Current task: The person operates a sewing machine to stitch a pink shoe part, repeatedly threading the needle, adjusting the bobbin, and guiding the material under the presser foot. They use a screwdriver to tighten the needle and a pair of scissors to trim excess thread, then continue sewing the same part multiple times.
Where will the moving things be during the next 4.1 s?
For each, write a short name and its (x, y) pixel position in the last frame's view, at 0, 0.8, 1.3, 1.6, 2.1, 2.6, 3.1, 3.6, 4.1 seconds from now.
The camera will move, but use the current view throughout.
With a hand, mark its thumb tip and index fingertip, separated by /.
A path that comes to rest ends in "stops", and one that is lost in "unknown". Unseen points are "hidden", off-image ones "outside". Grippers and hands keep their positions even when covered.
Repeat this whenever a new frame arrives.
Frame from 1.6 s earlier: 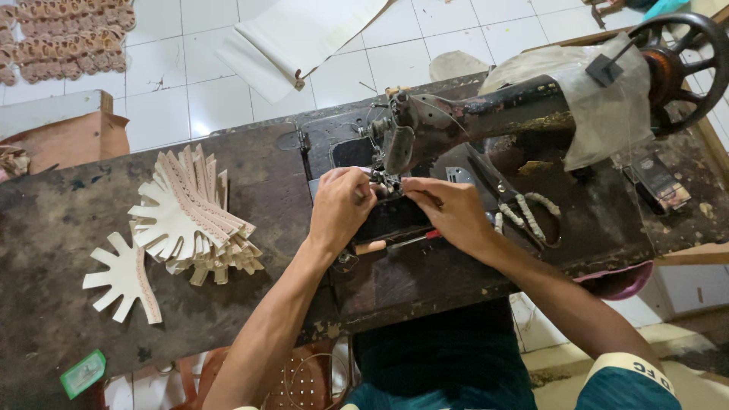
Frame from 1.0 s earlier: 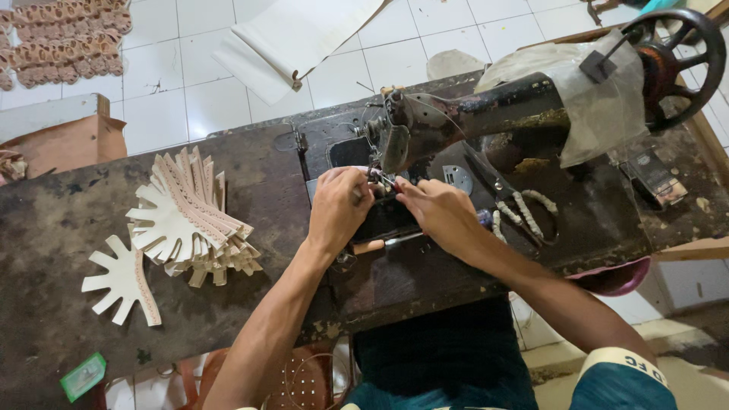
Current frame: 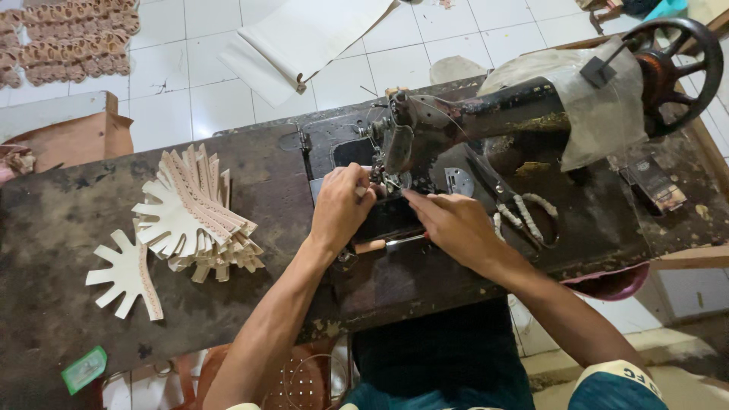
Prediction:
pink fabric piece: (362, 191) (362, 179) (362, 172) (324, 157) (335, 163) (337, 164) (358, 167) stops
thin metal pick with reddish handle: (395, 186) (394, 179) (428, 186) (409, 176) (407, 177) hidden hidden hidden hidden
left hand: (371, 191)/(361, 183) (379, 188)/(366, 181) (351, 167)/(347, 164) (317, 163)/(307, 160) (333, 174)/(327, 167) (336, 173)/(330, 165) (373, 188)/(365, 163) stops
right hand: (417, 212)/(405, 190) (418, 191)/(403, 178) (448, 189)/(446, 180) (418, 185)/(416, 173) (419, 186)/(419, 175) (418, 187)/(434, 192) (407, 173)/(411, 168) (382, 145)/(379, 127) (397, 144)/(396, 138)

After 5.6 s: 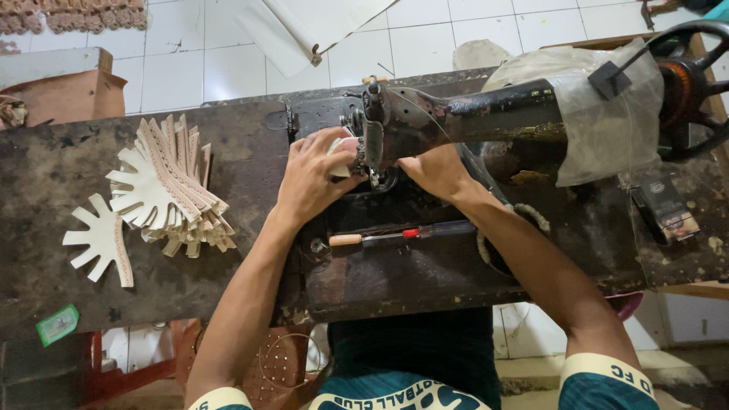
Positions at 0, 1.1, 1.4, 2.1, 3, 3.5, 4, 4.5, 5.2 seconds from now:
pink fabric piece: (343, 155) (341, 154) (341, 154) (342, 153) (341, 153) (342, 153) (345, 154) (359, 181) (369, 148)
left hand: (360, 182)/(355, 163) (360, 180)/(355, 163) (362, 181)/(357, 163) (359, 181)/(356, 163) (362, 180)/(357, 161) (360, 181)/(354, 161) (352, 177)/(354, 157) (359, 188)/(349, 145) (357, 167)/(350, 123)
right hand: (395, 156)/(396, 129) (395, 159)/(395, 137) (389, 159)/(395, 141) (395, 160)/(402, 144) (389, 156)/(391, 131) (391, 157)/(396, 129) (395, 157)/(393, 152) (390, 177)/(393, 170) (403, 188)/(409, 177)

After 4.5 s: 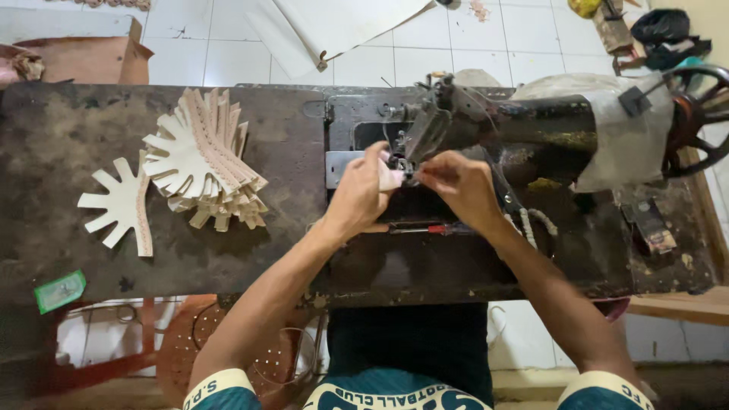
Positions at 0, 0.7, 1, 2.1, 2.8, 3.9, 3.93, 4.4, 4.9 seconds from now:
pink fabric piece: (390, 175) (398, 148) (395, 169) (402, 235) (371, 192) (380, 210) (382, 211) (391, 210) (376, 197)
thin metal pick with reddish handle: hidden (431, 181) (466, 160) hidden hidden hidden hidden hidden hidden
left hand: (388, 183)/(386, 141) (384, 164)/(385, 122) (389, 178)/(385, 134) (423, 255)/(415, 230) (369, 176)/(369, 162) (379, 175)/(378, 163) stops
right hand: (419, 175)/(421, 170) (432, 185)/(438, 176) (450, 162)/(450, 157) (403, 261)/(414, 228) (378, 200)/(389, 173) (394, 187)/(391, 177) (393, 187)/(390, 176) (407, 207)/(407, 195) (385, 184)/(385, 171)

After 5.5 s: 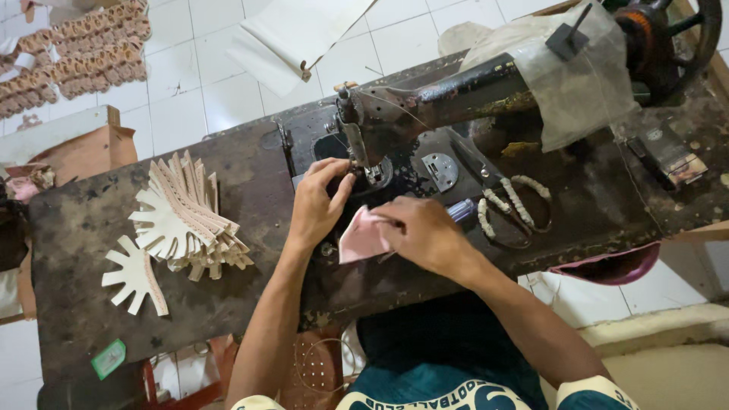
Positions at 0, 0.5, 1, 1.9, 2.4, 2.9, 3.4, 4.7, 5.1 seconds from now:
pink fabric piece: (363, 236) (352, 207) (364, 210) (344, 201) (372, 192) (346, 209) (345, 196) (350, 200) (344, 195)
left hand: (351, 178)/(348, 165) (348, 181)/(343, 163) (348, 179)/(344, 165) (345, 180)/(343, 174) (345, 177)/(346, 168) (331, 177)/(327, 168) (335, 177)/(331, 167) (341, 177)/(336, 168) (335, 177)/(331, 170)
right hand: (379, 221)/(375, 211) (360, 186)/(361, 178) (375, 197)/(375, 180) (352, 200)/(349, 180) (373, 202)/(386, 192) (359, 193)/(357, 175) (355, 189)/(354, 169) (351, 206)/(353, 193) (344, 209)/(347, 193)

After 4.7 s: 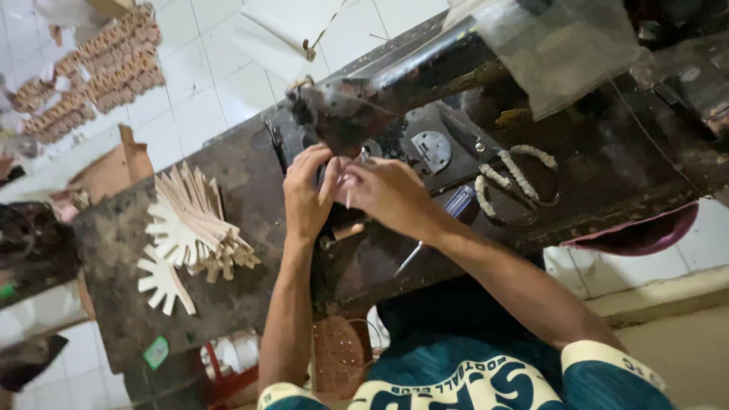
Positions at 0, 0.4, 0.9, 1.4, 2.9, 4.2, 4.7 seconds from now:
pink fabric piece: (346, 186) (341, 181) (357, 205) (347, 232) (457, 134) (441, 137) (441, 137)
left hand: (334, 164)/(329, 155) (328, 165)/(323, 157) (332, 166)/(334, 164) (334, 159)/(331, 152) (336, 146)/(336, 143) stops
right hand: (345, 193)/(348, 179) (340, 197)/(342, 179) (370, 190)/(365, 168) (348, 204)/(349, 197) (470, 121)/(499, 123) (379, 195)/(357, 177) (375, 200)/(359, 182)

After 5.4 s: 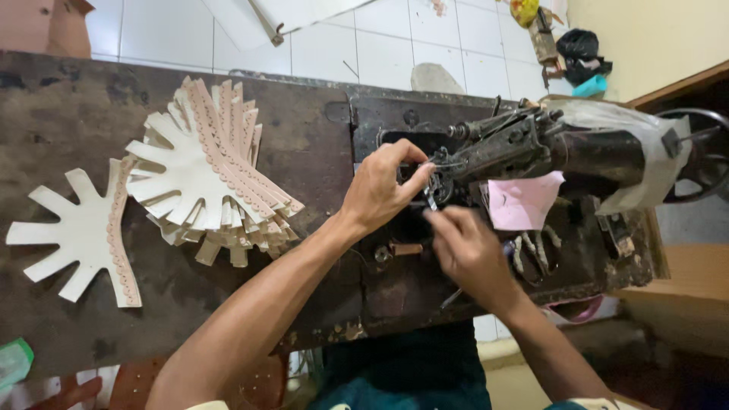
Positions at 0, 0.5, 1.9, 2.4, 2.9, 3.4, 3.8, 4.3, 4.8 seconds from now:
thin metal pick with reddish handle: (432, 203) (434, 206) (441, 200) (449, 201) (443, 199) (437, 197) (438, 196) (434, 195) (443, 200)
left hand: (431, 168)/(420, 161) (430, 169)/(419, 163) (431, 166)/(419, 163) (430, 164)/(420, 164) (426, 167)/(417, 163) (421, 167)/(411, 164) (421, 166)/(411, 164) (418, 169)/(409, 166) (411, 169)/(402, 164)
right hand: (438, 232)/(430, 211) (438, 239)/(430, 217) (448, 216)/(448, 201) (456, 217)/(462, 209) (453, 219)/(453, 207) (449, 231)/(443, 203) (448, 227)/(446, 202) (445, 227)/(440, 200) (456, 239)/(446, 211)

